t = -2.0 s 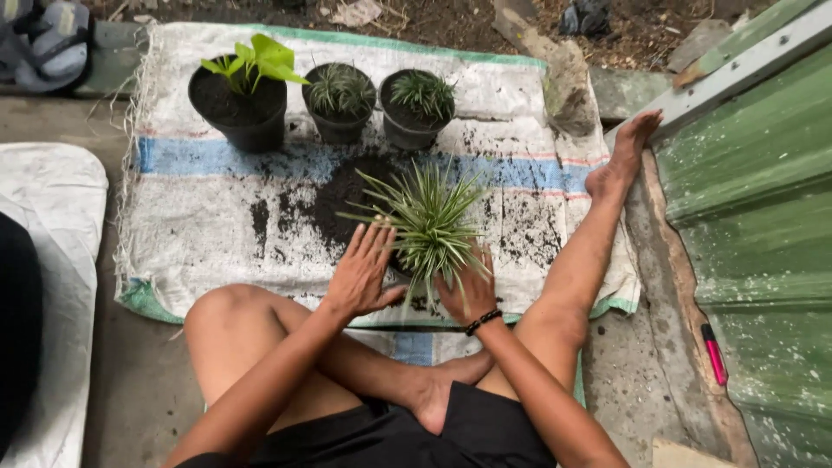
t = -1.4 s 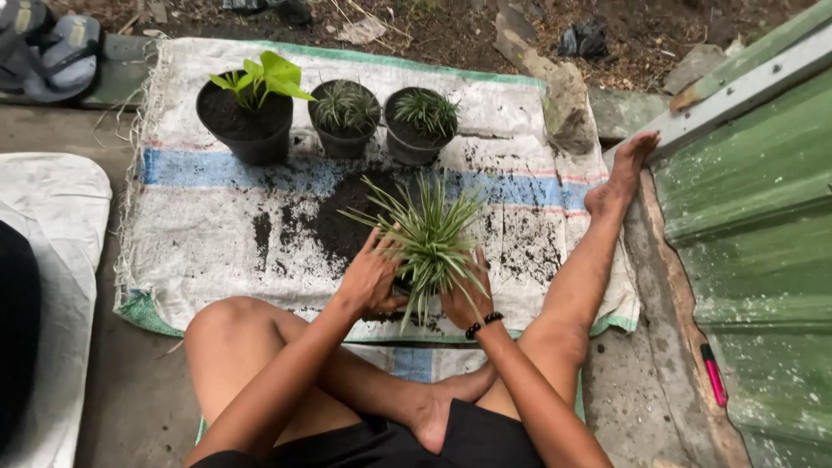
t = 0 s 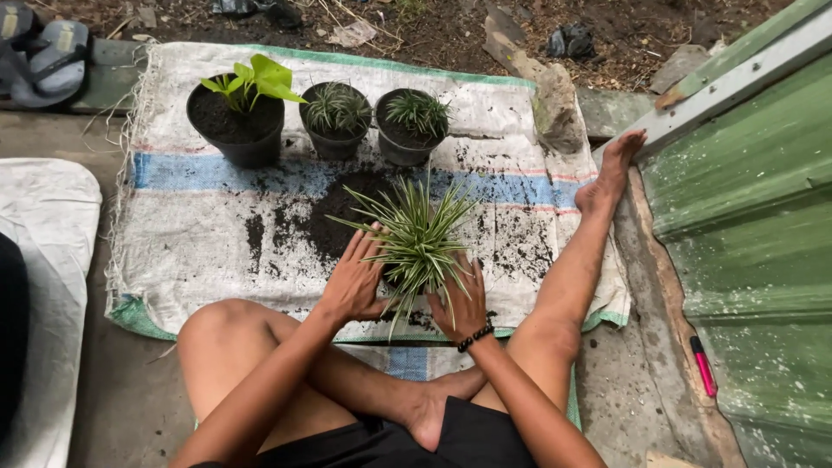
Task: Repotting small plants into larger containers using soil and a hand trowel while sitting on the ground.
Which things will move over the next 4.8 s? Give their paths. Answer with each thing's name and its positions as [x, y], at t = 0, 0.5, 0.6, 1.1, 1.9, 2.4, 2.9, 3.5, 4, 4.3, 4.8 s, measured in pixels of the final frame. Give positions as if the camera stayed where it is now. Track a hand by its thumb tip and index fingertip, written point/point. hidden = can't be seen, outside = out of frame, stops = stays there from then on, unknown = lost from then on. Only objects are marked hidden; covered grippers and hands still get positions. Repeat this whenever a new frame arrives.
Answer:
left hand: [392, 297]/[389, 249] [378, 294]/[397, 252] [384, 294]/[399, 251] [396, 293]/[408, 263] [388, 300]/[398, 260] [388, 287]/[398, 265] [390, 282]/[399, 261] [392, 281]/[396, 270] [393, 289]/[398, 275] [395, 303]/[400, 250] [394, 296]/[390, 267]
right hand: [433, 285]/[439, 266] [417, 293]/[430, 259] [411, 295]/[427, 258] [406, 287]/[426, 249] [412, 302]/[432, 258] [415, 301]/[433, 268] [416, 296]/[437, 286] [418, 305]/[424, 297] [421, 298]/[425, 294] [431, 281]/[431, 261] [431, 273]/[430, 255]

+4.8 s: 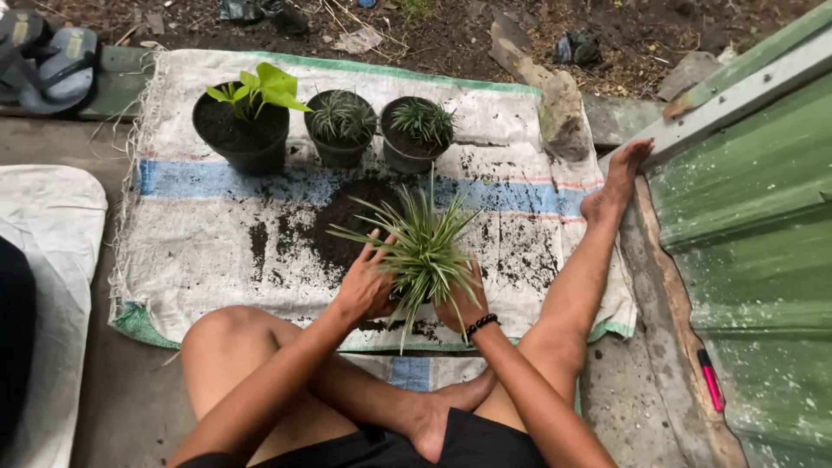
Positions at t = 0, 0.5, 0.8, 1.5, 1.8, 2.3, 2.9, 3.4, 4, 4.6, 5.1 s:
potted spider plant: [420, 264] [417, 273] [421, 266] [516, 147] [506, 144] [502, 136] stops
large black plastic pot: [243, 130] [243, 130] [243, 130] [243, 130] [243, 130] [243, 130] [243, 130] [238, 125] [284, 197] [418, 263] [420, 266]
lime-green broad-leaved plant: [256, 91] [256, 91] [256, 91] [256, 91] [256, 91] [256, 91] [256, 91] [256, 91] [305, 168] [448, 254] [446, 254]
left hand: [392, 304]/[388, 275] [395, 321]/[400, 254] [401, 314]/[388, 236] [389, 270]/[381, 272] [389, 270]/[381, 272] [438, 222]/[431, 197] [382, 206]/[387, 208] [220, 135]/[217, 146] [254, 213]/[257, 225] [384, 273]/[384, 263] [381, 278]/[380, 269]
right hand: [430, 281]/[428, 263] [452, 282]/[462, 259] [463, 272]/[458, 265] [525, 180]/[519, 180] [512, 172]/[509, 175] [467, 219]/[457, 225] [489, 239]/[503, 220] [495, 285]/[492, 274] [448, 276]/[447, 262] [432, 267]/[468, 261] [412, 268]/[440, 260]

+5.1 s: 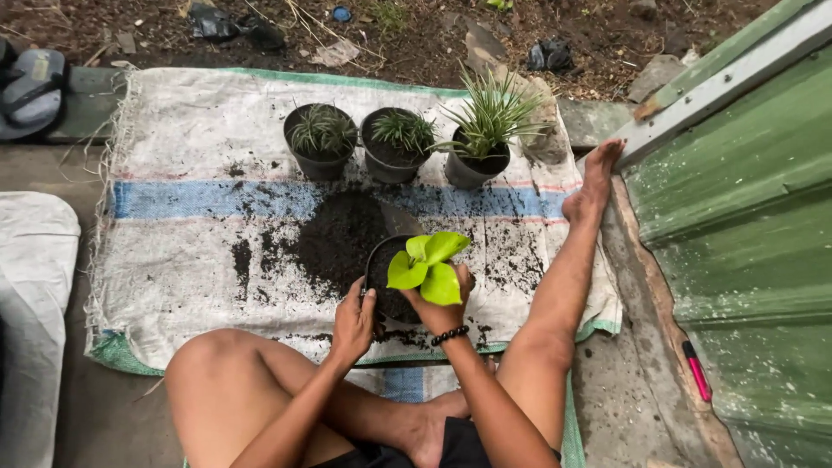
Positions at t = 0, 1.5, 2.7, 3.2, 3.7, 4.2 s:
large black plastic pot: [404, 278] [406, 281] [369, 283] [350, 271] [410, 259] [444, 251]
lime-green broad-leaved plant: [428, 266] [443, 269] [512, 250] stops
hand trowel: [403, 221] [403, 221] [403, 221] [483, 247] stops
left hand: [365, 293]/[364, 283] [366, 294]/[367, 284] [326, 298]/[327, 281] [307, 296]/[307, 278] [364, 270]/[366, 258] [359, 260]/[353, 254]
right hand: [395, 281]/[423, 272] [415, 269]/[428, 281] [456, 260]/[469, 249] [482, 270]/[493, 271] [427, 265]/[417, 268] [487, 252]/[463, 251]

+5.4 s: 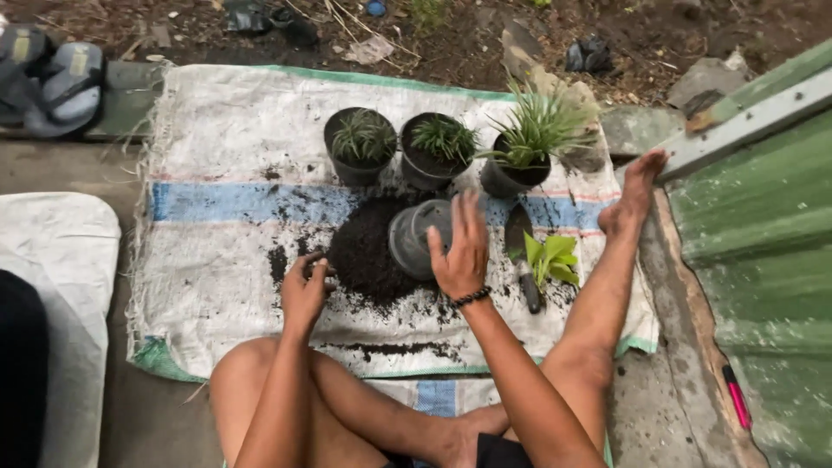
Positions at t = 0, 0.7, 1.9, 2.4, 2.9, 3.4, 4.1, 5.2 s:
large black plastic pot: [424, 241] [425, 234] [427, 234] [440, 225] [539, 254] [530, 252] [529, 261] [520, 267]
left hand: [322, 262]/[320, 257] [330, 264]/[327, 258] [353, 281]/[354, 272] [361, 258]/[355, 244] [459, 253]/[453, 203] [450, 247]/[441, 216] [464, 267]/[457, 218] [455, 271]/[454, 220]
right hand: [429, 230]/[449, 201] [419, 246]/[437, 213] [404, 242]/[429, 187] [438, 226]/[478, 174] [579, 247]/[575, 238] [582, 256]/[558, 246] [584, 259]/[555, 254] [575, 261]/[544, 258]

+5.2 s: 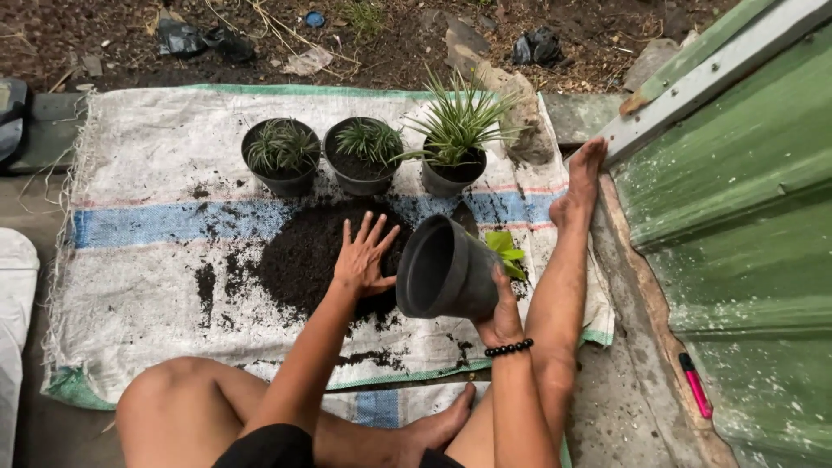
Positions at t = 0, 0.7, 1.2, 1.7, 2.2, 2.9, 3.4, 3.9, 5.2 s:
large black plastic pot: [449, 270] [435, 273] [302, 281] [216, 285] [230, 277] [228, 281] [230, 285] stops
hand trowel: [465, 217] [465, 217] [465, 217] [458, 262] [430, 288] [416, 287] [305, 291] [270, 289] [397, 282]
left hand: [399, 279]/[395, 227] [386, 226]/[383, 224] [264, 292]/[270, 293] [180, 301]/[169, 286] [196, 293]/[186, 281] [180, 286]/[187, 264] [170, 286]/[185, 265] stops
right hand: [500, 260]/[475, 258] [487, 264]/[448, 257] [357, 277]/[341, 286] [466, 291]/[492, 287] [448, 318]/[460, 316] [444, 294]/[457, 292] [365, 281]/[380, 269] [351, 308]/[357, 292] [443, 287]/[454, 278]

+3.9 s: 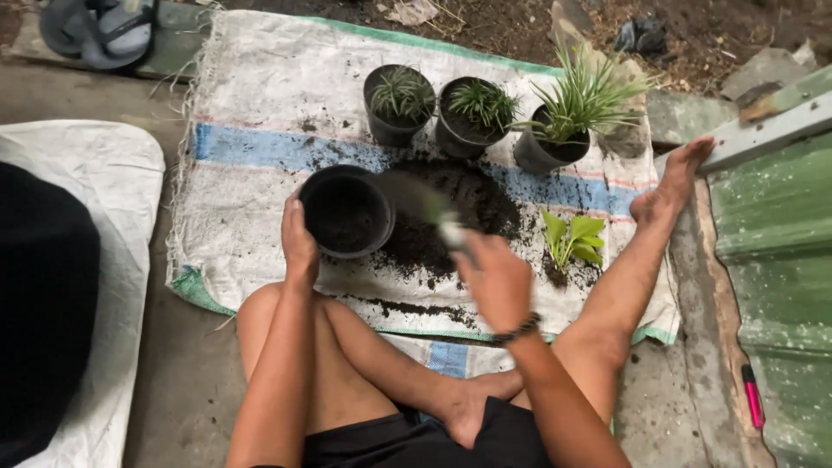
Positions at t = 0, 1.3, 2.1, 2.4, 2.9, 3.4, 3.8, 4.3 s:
hand trowel: [437, 214] [523, 237] [435, 199] [520, 247] [494, 260] [503, 236] [401, 210] [514, 230]
right hand: [461, 253]/[467, 240] [542, 253]/[548, 248] [465, 237]/[469, 216] [513, 281]/[523, 279] [504, 275]/[507, 272] [531, 255]/[535, 248] [440, 221]/[441, 210] [507, 270]/[519, 262]

